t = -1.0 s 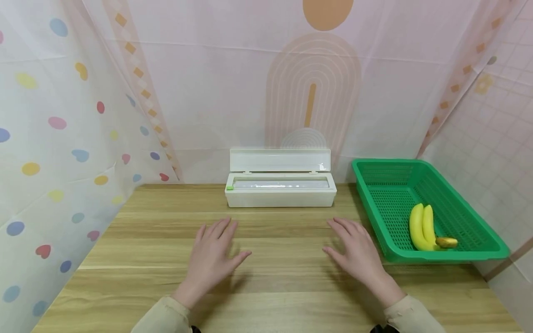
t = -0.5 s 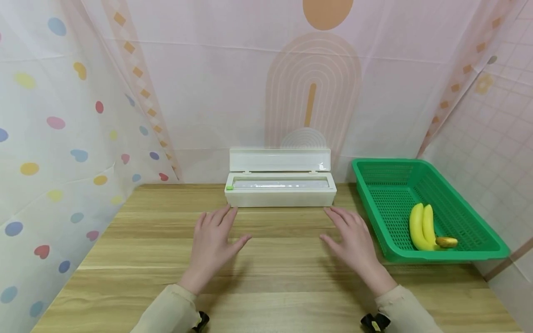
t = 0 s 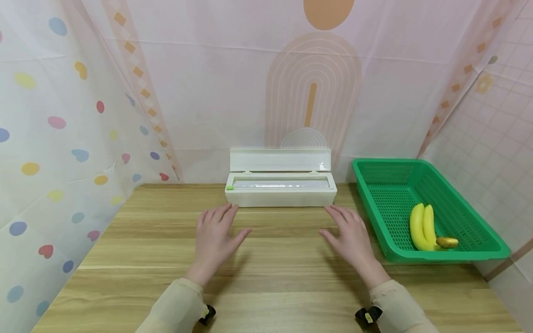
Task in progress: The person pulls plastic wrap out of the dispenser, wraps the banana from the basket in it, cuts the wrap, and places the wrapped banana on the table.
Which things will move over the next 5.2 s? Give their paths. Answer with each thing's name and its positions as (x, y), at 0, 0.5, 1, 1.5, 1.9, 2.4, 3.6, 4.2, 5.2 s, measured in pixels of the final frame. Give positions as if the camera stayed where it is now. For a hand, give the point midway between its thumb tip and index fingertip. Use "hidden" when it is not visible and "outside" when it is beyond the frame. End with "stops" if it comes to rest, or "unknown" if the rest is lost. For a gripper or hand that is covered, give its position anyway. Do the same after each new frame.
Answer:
left hand: (232, 217) (232, 209) (230, 202) (230, 195) (229, 191) (228, 186) stops
right hand: (310, 218) (311, 214) (313, 205) (314, 197) (313, 191) (311, 185) stops

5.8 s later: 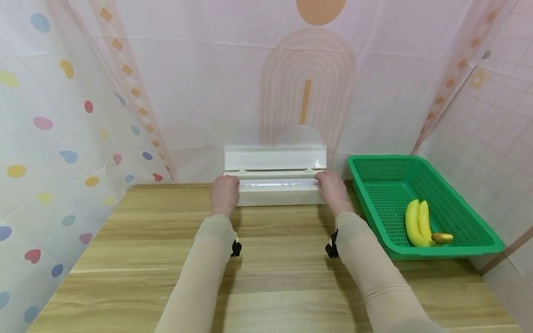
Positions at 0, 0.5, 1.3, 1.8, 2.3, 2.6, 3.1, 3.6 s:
left hand: (225, 185) (224, 185) (223, 184) (222, 182) (220, 180) (219, 180) (218, 177) (216, 175)
right hand: (304, 181) (305, 183) (305, 182) (307, 180) (307, 178) (308, 176) (309, 173) (310, 170)

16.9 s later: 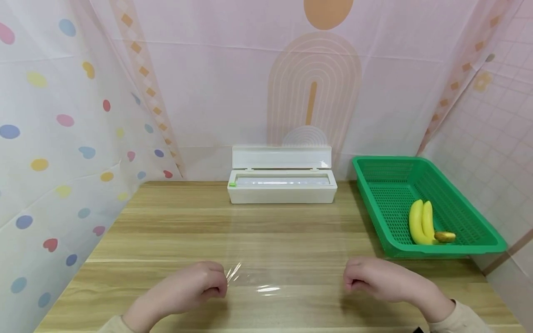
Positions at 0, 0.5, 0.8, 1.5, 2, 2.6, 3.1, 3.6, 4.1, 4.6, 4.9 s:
left hand: (209, 293) (212, 297) (216, 298) (218, 300) (217, 299) (223, 262) (231, 249) stops
right hand: (336, 288) (333, 294) (330, 295) (327, 297) (326, 297) (326, 297) (327, 297) (327, 297) (332, 287) (337, 263) (337, 255)

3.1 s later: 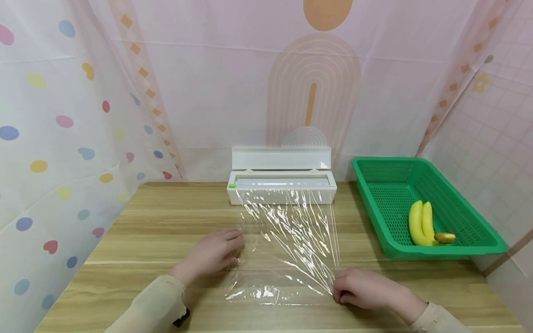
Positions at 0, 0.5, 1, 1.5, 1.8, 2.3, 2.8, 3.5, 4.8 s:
right hand: (327, 299) (327, 299) (332, 288) (337, 264) (337, 256) (344, 243) (356, 234) (380, 221) (407, 216)

